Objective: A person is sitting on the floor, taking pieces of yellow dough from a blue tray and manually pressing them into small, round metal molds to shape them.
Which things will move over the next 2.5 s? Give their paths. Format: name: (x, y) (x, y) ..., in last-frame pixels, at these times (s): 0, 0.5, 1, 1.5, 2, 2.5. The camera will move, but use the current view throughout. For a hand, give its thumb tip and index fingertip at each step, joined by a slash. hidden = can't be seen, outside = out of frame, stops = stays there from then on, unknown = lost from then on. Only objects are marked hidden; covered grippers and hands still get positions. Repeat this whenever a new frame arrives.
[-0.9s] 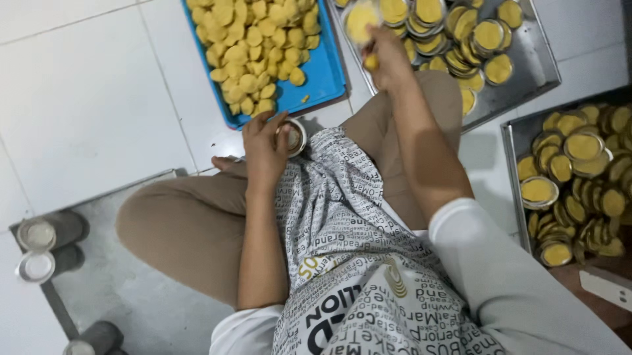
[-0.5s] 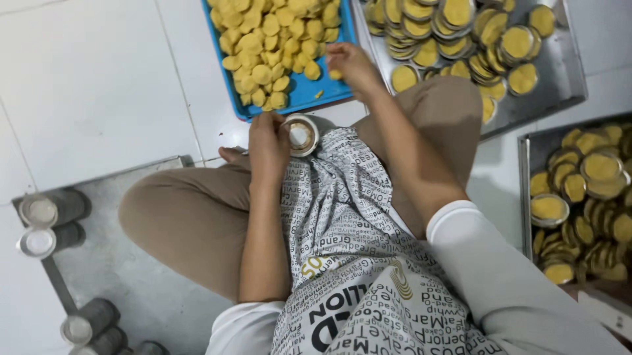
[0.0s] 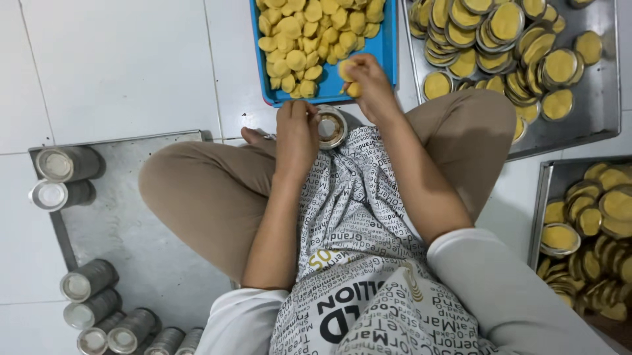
small yellow dough lump: (354, 90) (349, 111) (344, 135) (405, 84) (454, 44) hidden
yellow dough piece: (347, 69) (318, 94) (316, 110) (338, 123) (489, 16) hidden
round metal mold: (328, 127) (318, 97) (315, 110) (337, 121) (489, 17) hidden
left hand: (312, 117)/(313, 113) (311, 97)/(305, 97) (313, 102)/(311, 95) (325, 109)/(330, 94) (325, 121)/(331, 106) (311, 121)/(319, 117)
right hand: (348, 67)/(350, 63) (323, 108)/(339, 74) (327, 103)/(323, 109) (346, 109)/(343, 115) (468, 18)/(468, 27) (347, 12)/outside

